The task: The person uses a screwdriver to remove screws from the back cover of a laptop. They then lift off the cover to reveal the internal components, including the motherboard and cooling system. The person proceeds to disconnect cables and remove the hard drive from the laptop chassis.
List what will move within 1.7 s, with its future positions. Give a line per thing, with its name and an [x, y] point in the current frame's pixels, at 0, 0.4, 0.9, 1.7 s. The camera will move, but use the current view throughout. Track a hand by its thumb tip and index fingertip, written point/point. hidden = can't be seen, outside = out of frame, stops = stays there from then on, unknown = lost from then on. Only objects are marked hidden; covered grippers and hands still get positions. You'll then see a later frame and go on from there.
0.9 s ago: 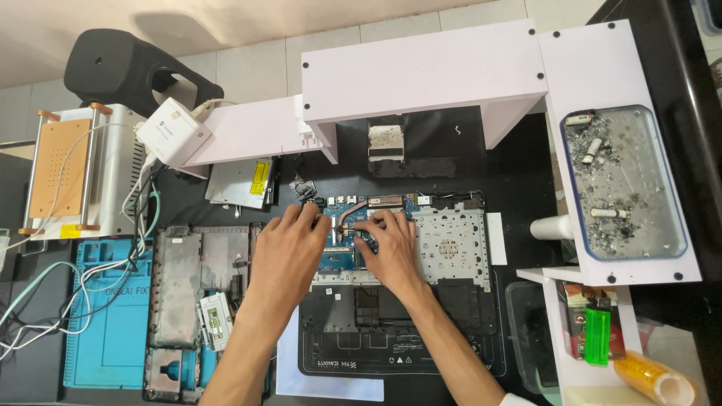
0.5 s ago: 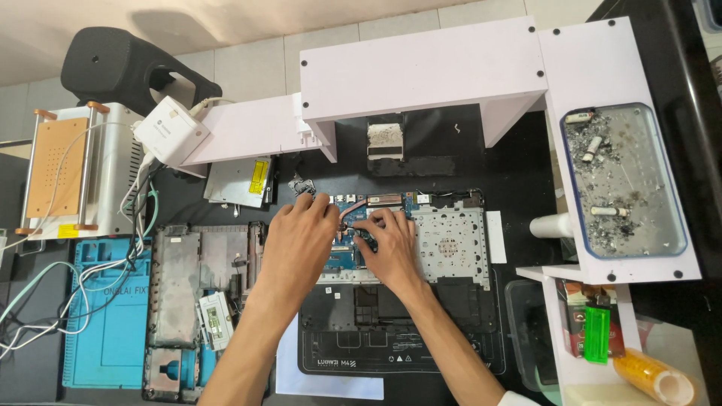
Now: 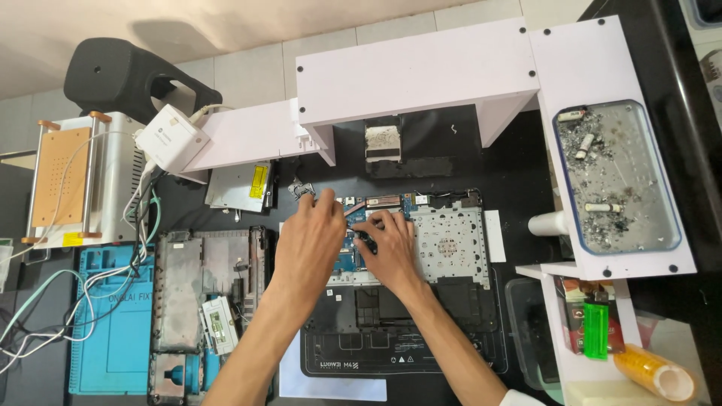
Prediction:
left hand: [314, 237]/[323, 210] [325, 241]/[339, 213] [326, 242]/[339, 216] [318, 234]/[321, 222]

